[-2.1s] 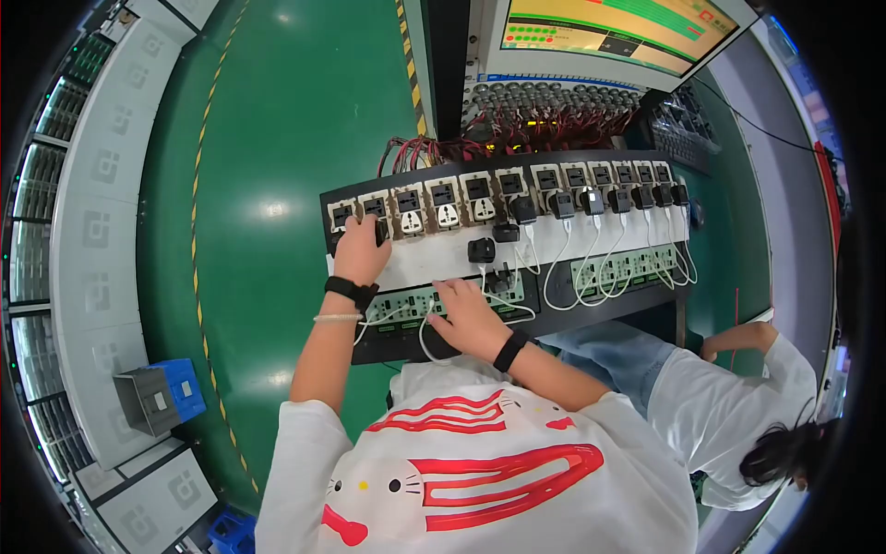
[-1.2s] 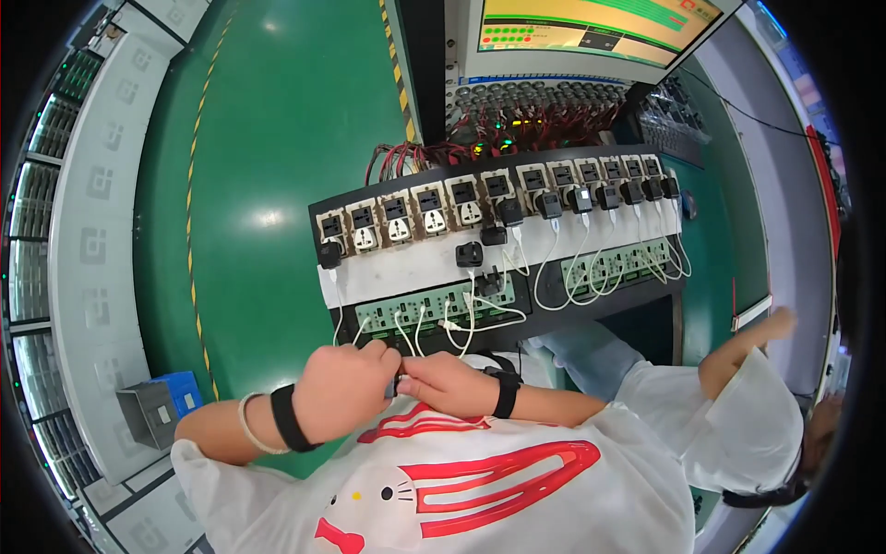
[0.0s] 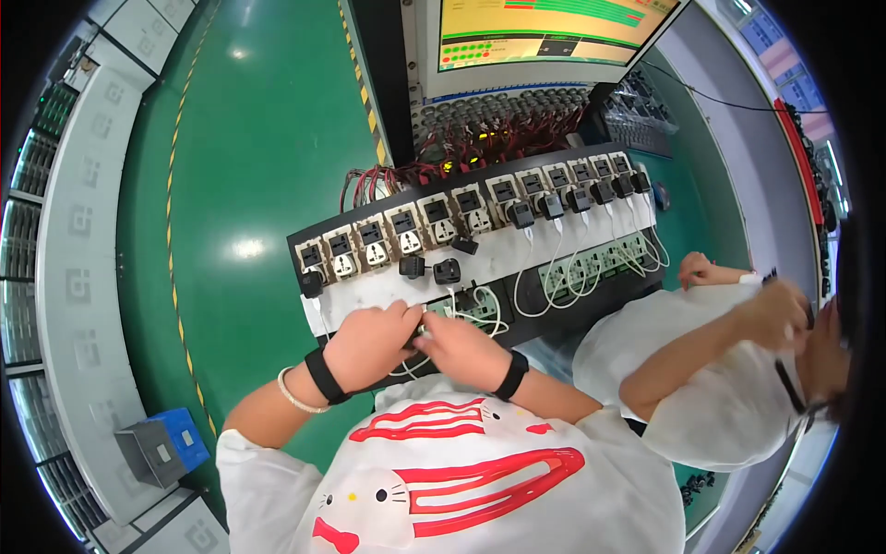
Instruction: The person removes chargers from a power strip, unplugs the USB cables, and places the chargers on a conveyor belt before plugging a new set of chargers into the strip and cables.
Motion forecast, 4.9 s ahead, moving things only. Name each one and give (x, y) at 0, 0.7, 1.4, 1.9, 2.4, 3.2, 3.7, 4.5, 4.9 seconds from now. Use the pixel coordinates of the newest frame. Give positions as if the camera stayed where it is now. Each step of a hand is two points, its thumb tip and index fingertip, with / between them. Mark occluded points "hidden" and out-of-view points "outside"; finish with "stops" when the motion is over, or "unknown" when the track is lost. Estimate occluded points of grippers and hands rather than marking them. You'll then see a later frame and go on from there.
black charger: (418, 330) (388, 284) (367, 251) (371, 255) stops
black charger: (312, 283) (312, 283) (312, 283) (312, 283) (308, 280) (380, 372) (341, 421) (332, 402) (178, 307)
white USB cable: (324, 321) (324, 321) (324, 321) (324, 321) (324, 321) (346, 353) (359, 369) (351, 366) (363, 380)
white USB cable: (410, 366) (387, 370) stops
left hand: (410, 351)/(419, 316) (279, 396)/(265, 374) (360, 268)/(381, 259) (375, 278)/(396, 250) (320, 286)/(305, 283) (385, 381)/(382, 354) (342, 429)/(333, 413) (337, 423)/(330, 402) (197, 314)/(184, 307)
right hand: (420, 340)/(425, 330) (443, 352)/(440, 352) (426, 350)/(429, 346) (425, 346)/(428, 343) (431, 343)/(431, 314) (385, 365)/(394, 367) (349, 424)/(365, 426) (343, 407)/(356, 417) (381, 339)/(386, 360)

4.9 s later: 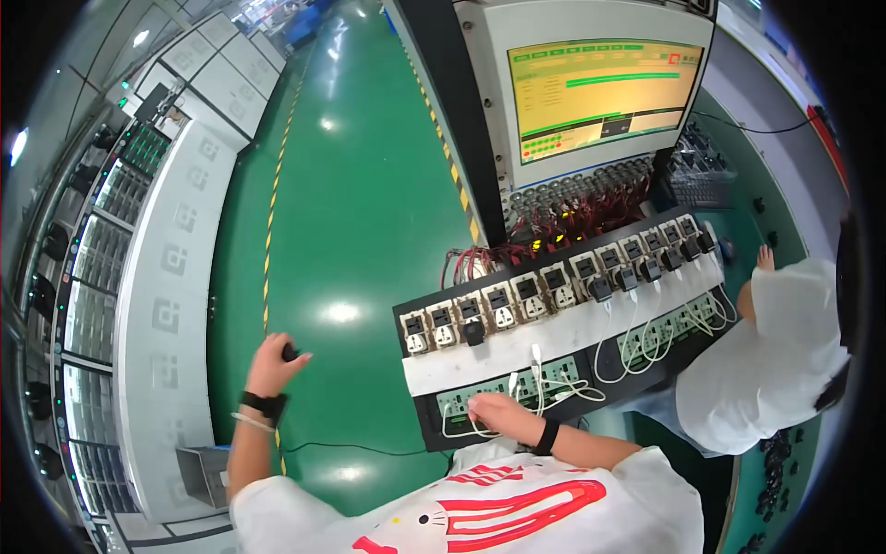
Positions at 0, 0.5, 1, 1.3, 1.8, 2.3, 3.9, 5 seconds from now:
black charger: (289, 353) (426, 357) (435, 343) (440, 343) stops
white USB cable: (454, 431) (462, 406) (462, 406) (462, 406) hidden hidden hidden hidden
left hand: (306, 362)/(294, 355) (438, 363)/(422, 345) (440, 358)/(434, 329) (444, 358)/(440, 330) (513, 408)/(507, 368) (606, 508)/(606, 480) outside unknown
right hand: (473, 399)/(475, 418) (569, 303)/(551, 313) (569, 312)/(559, 323) (586, 319)/(579, 324) (610, 337)/(610, 340) (641, 430)/(638, 437) (697, 523)/(686, 532) (765, 503)/(762, 507)

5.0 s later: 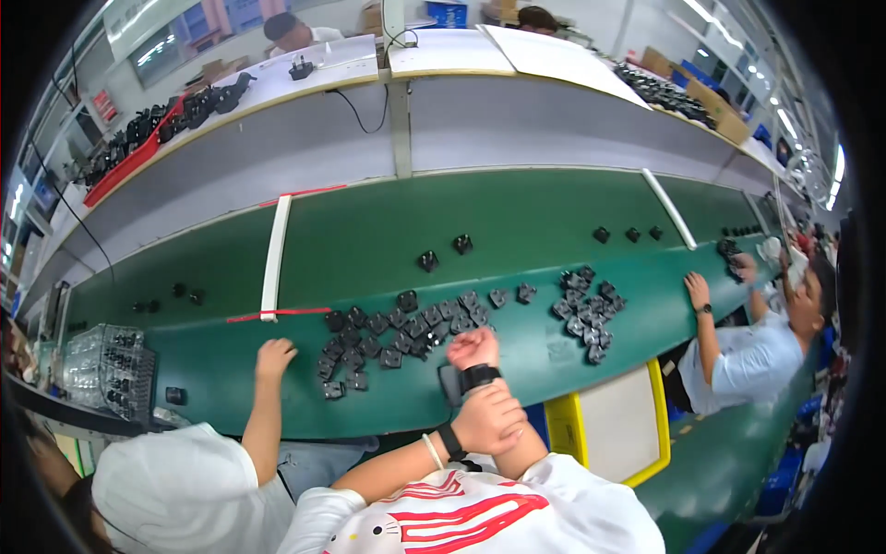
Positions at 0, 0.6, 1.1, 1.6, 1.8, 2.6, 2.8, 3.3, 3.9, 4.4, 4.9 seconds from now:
black charger: (428, 260) (412, 262) (409, 275) outside outside outside outside outside stops
black charger: (462, 244) (450, 251) (461, 226) (339, 497) outside outside outside outside outside outside outside
left hand: (517, 432)/(521, 417) (425, 279)/(419, 256) (423, 282)/(409, 273) outside/(404, 550) outside outside outside outside outside outside outside
right hand: (480, 325)/(479, 339) (444, 265)/(448, 244) (462, 226)/(460, 213) (344, 495)/(330, 485) outside outside outside outside outside outside outside

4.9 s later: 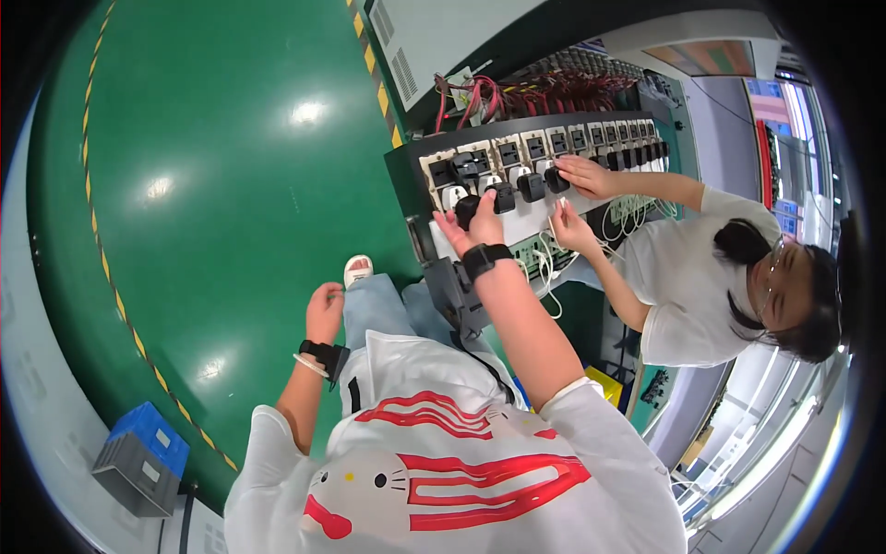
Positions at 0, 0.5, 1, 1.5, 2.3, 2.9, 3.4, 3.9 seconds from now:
black charger: (468, 211) (468, 200) (457, 205) (455, 203) (452, 205) (447, 203) (458, 205) hidden
white USB cable: hidden hidden (521, 283) (542, 249) (447, 230) (447, 297) (477, 308) (477, 308)
white USB cable: hidden hidden hidden hidden (532, 252) (532, 252) (516, 257) (554, 272)
left hand: (339, 294)/(339, 288) (360, 274)/(361, 269) (374, 273)/(374, 267) (440, 197)/(425, 177) (444, 197)/(430, 177) (439, 195)/(430, 177) (446, 193)/(442, 174) (480, 187)/(480, 172)
right hand: (493, 189)/(463, 201) (448, 195)/(469, 201) (447, 245)/(472, 222) (529, 263)/(521, 262) (454, 225)/(437, 240) (450, 223)/(442, 227) (497, 271)/(500, 267) (565, 227)/(539, 227)

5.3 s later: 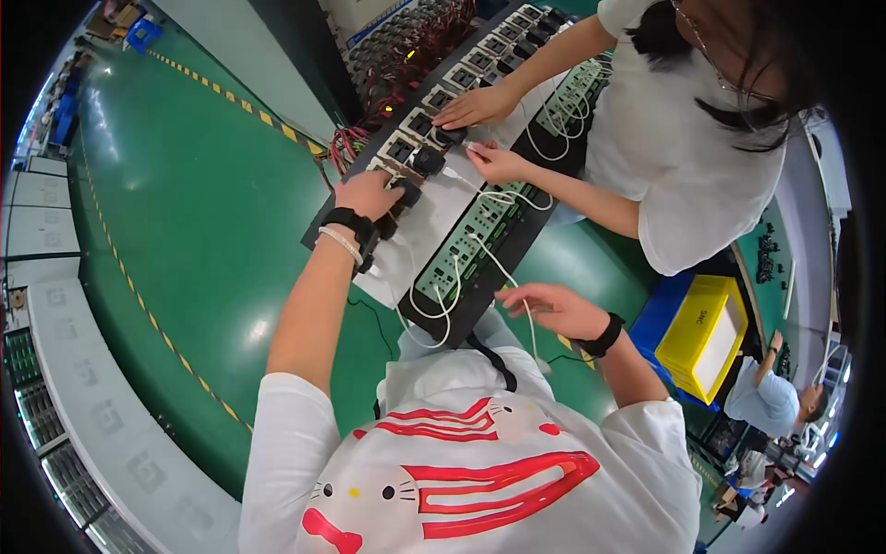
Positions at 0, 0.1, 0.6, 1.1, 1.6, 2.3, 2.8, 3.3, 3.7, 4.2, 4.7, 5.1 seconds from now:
white USB cable: (523, 298) (532, 303) (434, 212) (427, 211) (427, 206) (450, 238) stops
left hand: (398, 197)/(387, 187) (408, 186)/(393, 180) (412, 187)/(395, 182) (408, 191)/(398, 184) (412, 190)/(407, 182) (356, 228)/(352, 213) (336, 233)/(332, 223) (349, 377)/(354, 378) (378, 382)/(376, 385) (392, 366)/(389, 362) (375, 366)/(372, 369) (388, 355)/(384, 358)
right hand: (529, 315)/(516, 307) (526, 311)/(526, 307) (444, 208)/(438, 221) (425, 209)/(420, 227) (422, 205)/(424, 219) (486, 259)/(498, 262) (493, 255)/(499, 271) (496, 246)/(501, 267) (494, 238)/(490, 258) (497, 237)/(495, 251) (501, 240)/(505, 252) (496, 249)/(505, 254)

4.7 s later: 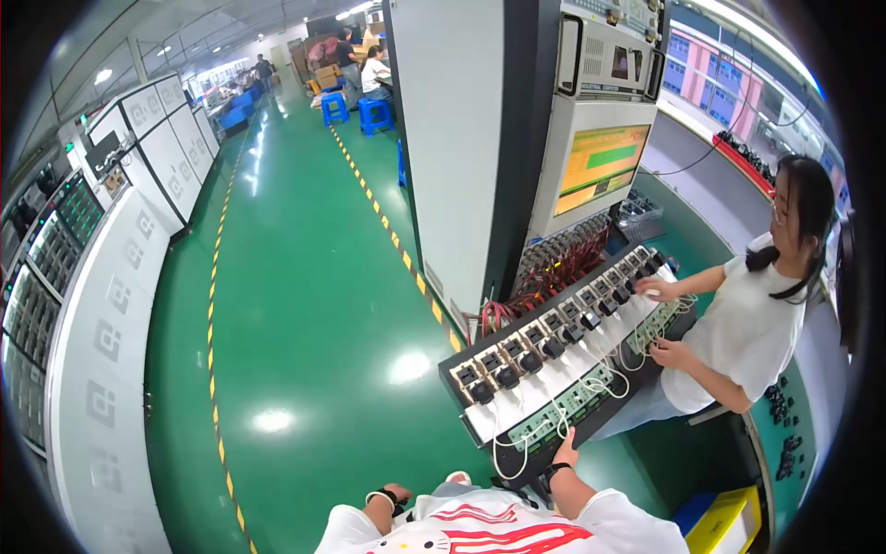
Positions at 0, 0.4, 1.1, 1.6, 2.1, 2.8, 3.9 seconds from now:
left hand: (413, 497)/(407, 499) (430, 493)/(424, 494) (479, 518)/(467, 516) (485, 511)/(469, 512) (575, 494)/(566, 489) (691, 449)/(688, 450) (755, 349)/(748, 327)
right hand: (571, 429)/(568, 443) (567, 433)/(569, 442) (553, 433)/(561, 445) (559, 475)/(554, 472) outside (678, 530)/(674, 533) (774, 387)/(775, 385)

